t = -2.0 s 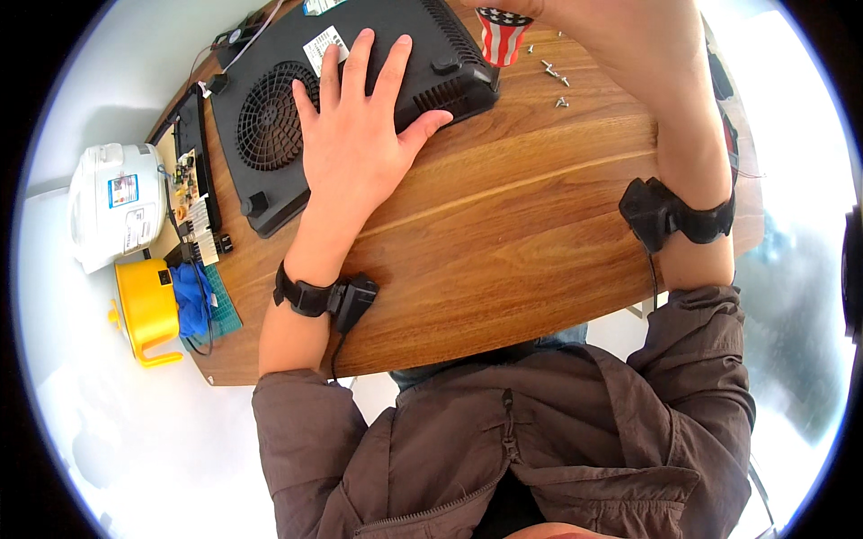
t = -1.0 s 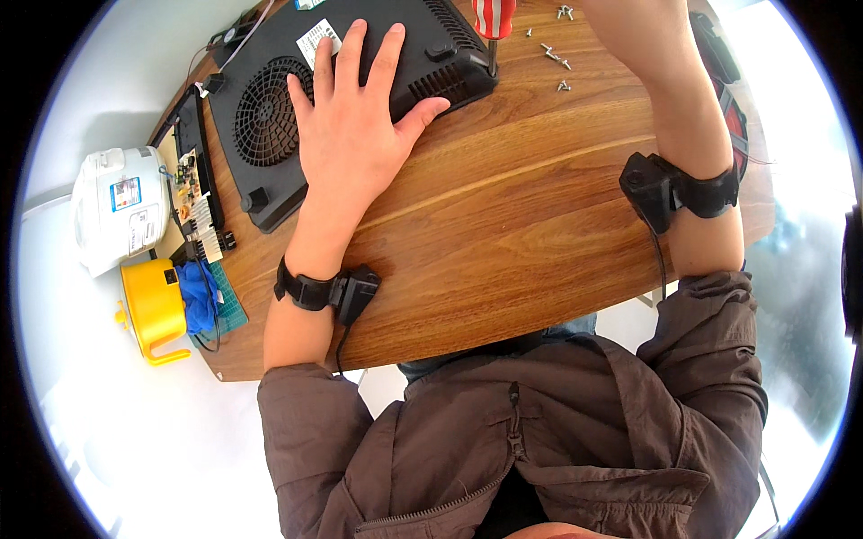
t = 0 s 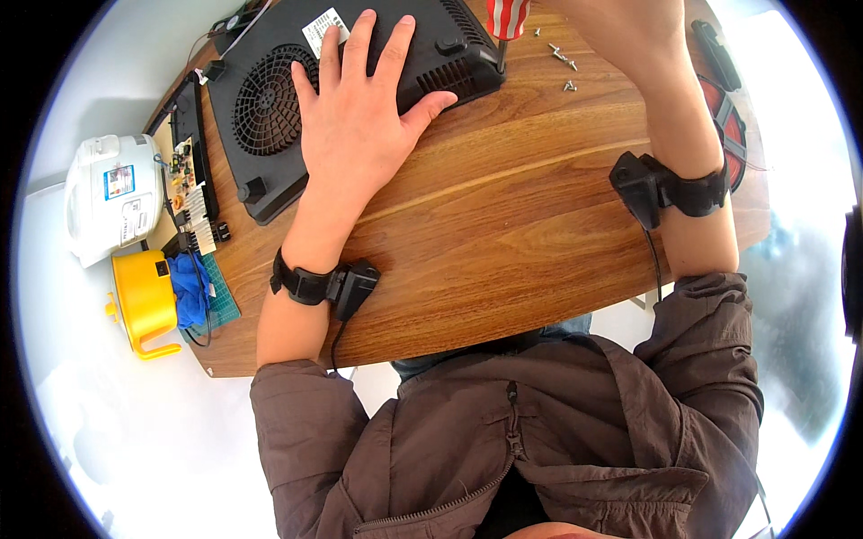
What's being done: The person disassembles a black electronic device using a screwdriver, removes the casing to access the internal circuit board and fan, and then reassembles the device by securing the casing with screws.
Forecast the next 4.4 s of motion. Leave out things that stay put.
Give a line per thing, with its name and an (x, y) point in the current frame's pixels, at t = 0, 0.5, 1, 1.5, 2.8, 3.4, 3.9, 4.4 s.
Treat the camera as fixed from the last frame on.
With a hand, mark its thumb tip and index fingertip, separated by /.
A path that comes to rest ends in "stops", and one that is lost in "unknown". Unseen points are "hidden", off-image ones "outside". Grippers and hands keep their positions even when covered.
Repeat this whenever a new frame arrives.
stars-and-stripes screwdriver: (507, 19) (504, 18) outside outside (517, 3) (554, 3) (558, 10) (536, 13)

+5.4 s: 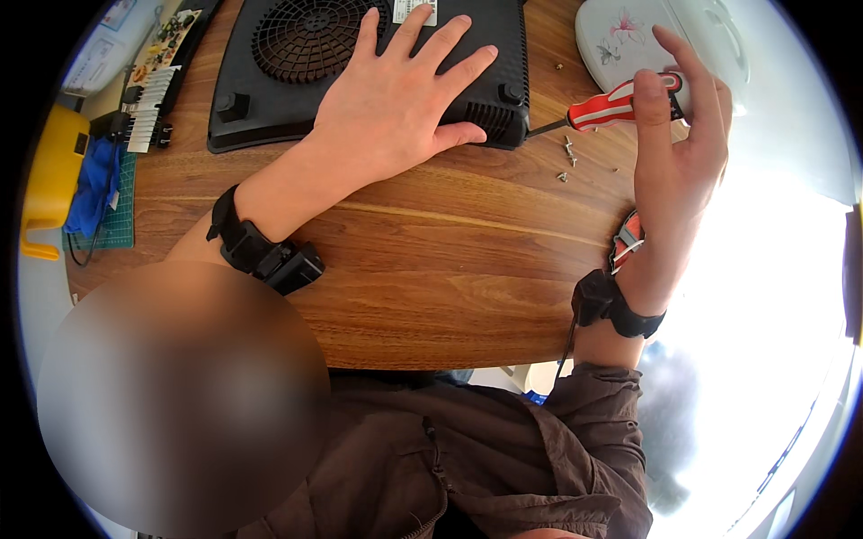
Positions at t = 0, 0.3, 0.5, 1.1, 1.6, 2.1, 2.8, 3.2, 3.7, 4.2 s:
stars-and-stripes screwdriver: (614, 104) (620, 111) (613, 113) (609, 113) (683, 128) (695, 146) (695, 95) (723, 101) (734, 112) (709, 108)
left hand: (484, 128)/(488, 44) (485, 129)/(488, 45) (481, 124)/(488, 45) (470, 135)/(494, 56) (453, 142)/(487, 56) (451, 150)/(480, 59) (456, 194)/(494, 98) (452, 197)/(487, 107) (431, 206)/(471, 107) (395, 209)/(450, 103)
right hand: (648, 75)/(654, 34) (653, 95)/(665, 36) (633, 98)/(636, 40) (637, 92)/(638, 34) (695, 117)/(725, 60) (705, 115)/(730, 68) (703, 58)/(707, 10) (741, 74)/(756, 35) (756, 85)/(769, 52) (735, 88)/(744, 56)

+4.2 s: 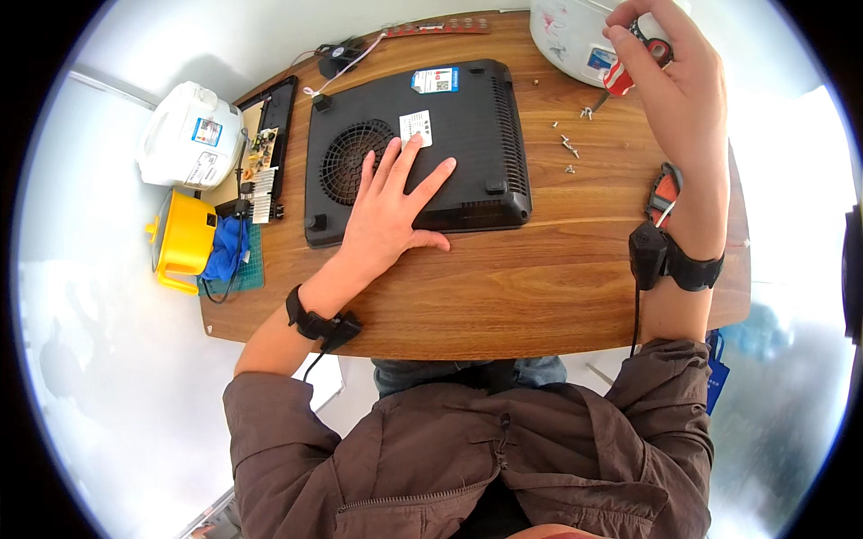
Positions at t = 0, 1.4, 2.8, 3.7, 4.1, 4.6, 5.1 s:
black plastic device casing: (415, 151) (410, 155) (401, 161) (389, 133) (411, 126) (415, 94) (377, 103)
stars-and-stripes screwdriver: (623, 74) (541, 129) (518, 169) (567, 95) (584, 90) (602, 84) (591, 96)
left hand: (443, 246)/(453, 165) (422, 242)/(435, 178) (377, 214)/(405, 174) (335, 54)/(337, 29) (357, 17)/(350, 36) (278, 87)/(300, 81) (333, 159)/(346, 149)
right hand: (634, 36)/outside (503, 141)/(494, 113) (490, 179)/(508, 170) (527, 85)/(528, 70) (542, 76)/(549, 59) (550, 62)/(564, 50) (543, 82)/(560, 60)

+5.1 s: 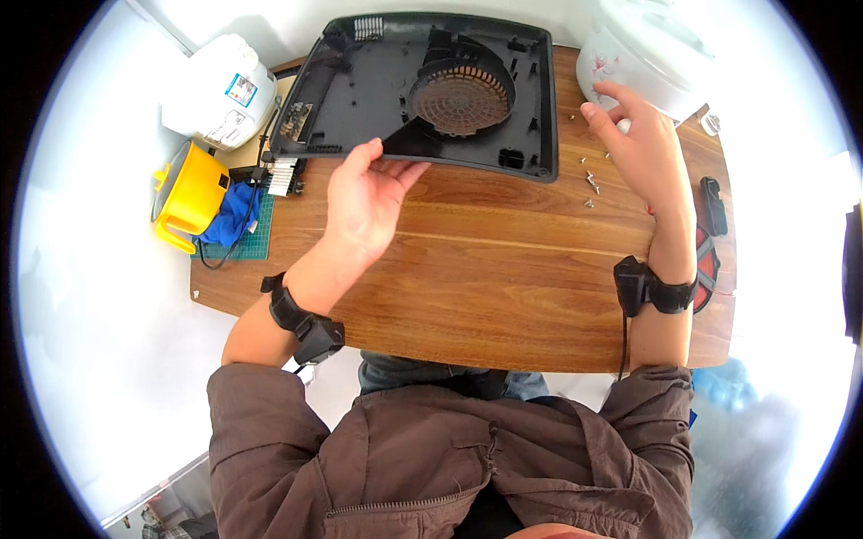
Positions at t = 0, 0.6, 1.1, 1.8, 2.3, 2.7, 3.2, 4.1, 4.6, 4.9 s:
black plastic device casing: (425, 97) (459, 148) (444, 148) (451, 149) (445, 144) (454, 146) stops
stars-and-stripes screwdriver: (624, 127) (599, 147) (597, 138) (583, 152) (567, 165) (624, 146) (632, 139) (644, 126) (629, 128) (622, 129)
red display circuit board with white cable: (487, 46) (487, 46) (487, 46) (487, 46) (498, 46) (505, 52) (502, 19) (530, 150) (526, 154) (525, 156)
left hand: (376, 138)/(390, 132) (423, 199)/(447, 195) (412, 205)/(427, 200) (431, 240)/(440, 263) (469, 49)/(478, 37) (476, 53)/(496, 42) (478, 18)/(489, 12) (507, 139)/(523, 136) (502, 156)/(516, 144) (494, 181)/(516, 159)
right hand: (587, 107)/(602, 91) (578, 142)/(578, 108) (570, 134)/(572, 102) (566, 149)/(566, 118) (551, 163)/(545, 121) (601, 137)/(597, 105) (612, 128)/(611, 96) (620, 110)/(621, 86) (606, 115)/(606, 93) (599, 116)/(595, 91)

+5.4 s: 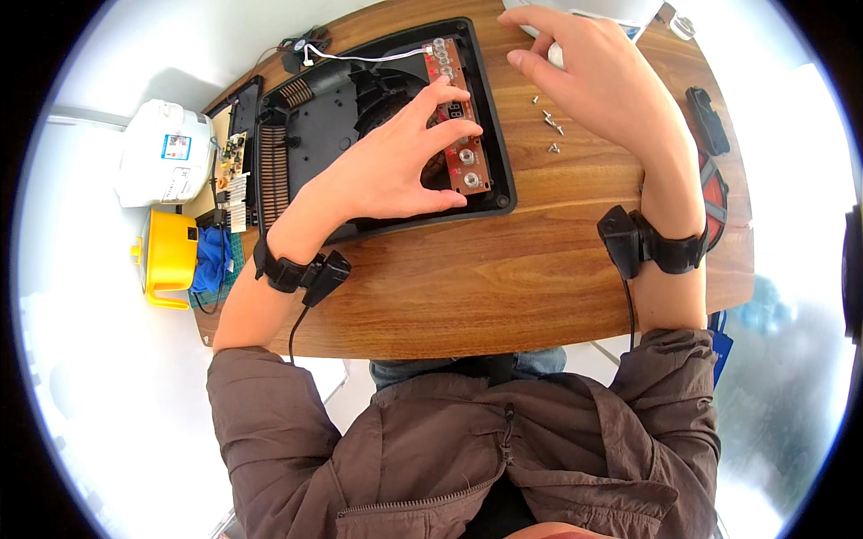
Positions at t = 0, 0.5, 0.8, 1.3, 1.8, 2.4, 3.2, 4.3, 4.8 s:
stars-and-stripes screwdriver: (556, 55) (551, 59) (550, 59) (591, 71) (588, 249) (556, 239) (518, 258) stops
red display circuit board with white cable: (457, 116) (461, 112) (460, 113) (455, 108) (460, 108) (458, 108) (451, 107) (440, 110) (441, 109)
left hand: (452, 193)/(477, 133) (457, 190)/(486, 131) (457, 195)/(490, 124) (474, 194)/(471, 116) (477, 196)/(470, 124) (469, 196)/(467, 122) (465, 201)/(465, 122) (450, 195)/(449, 120) (450, 194)/(450, 120)
right hand: (529, 51)/(527, 24) (528, 55)/(526, 29) (522, 56)/(521, 30) (529, 59)/(517, 30) (510, 295)/(511, 285) (468, 294)/(460, 269) (497, 179)/(504, 118) (567, 153)/(575, 151) (565, 152)/(570, 150)

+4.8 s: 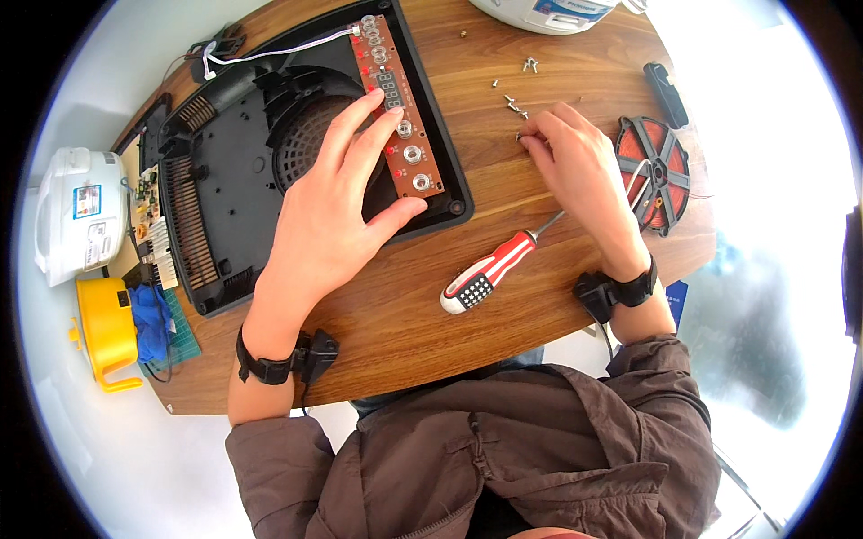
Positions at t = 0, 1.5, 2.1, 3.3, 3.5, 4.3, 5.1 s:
stars-and-stripes screwdriver: (499, 263) (499, 263) (499, 263) (499, 263) (499, 263) (486, 287) (494, 73)
red display circuit board with white cable: (394, 104) (401, 127) (399, 129) (400, 124) (400, 125) (404, 121) (404, 114)
small silver screw: (519, 136) (446, 178) stops
right hand: (531, 139)/(536, 135) (464, 173)/(454, 166) (464, 175)/(457, 172) (464, 186)/(460, 180) (464, 185)/(455, 176) (495, 299)/(456, 287) unknown

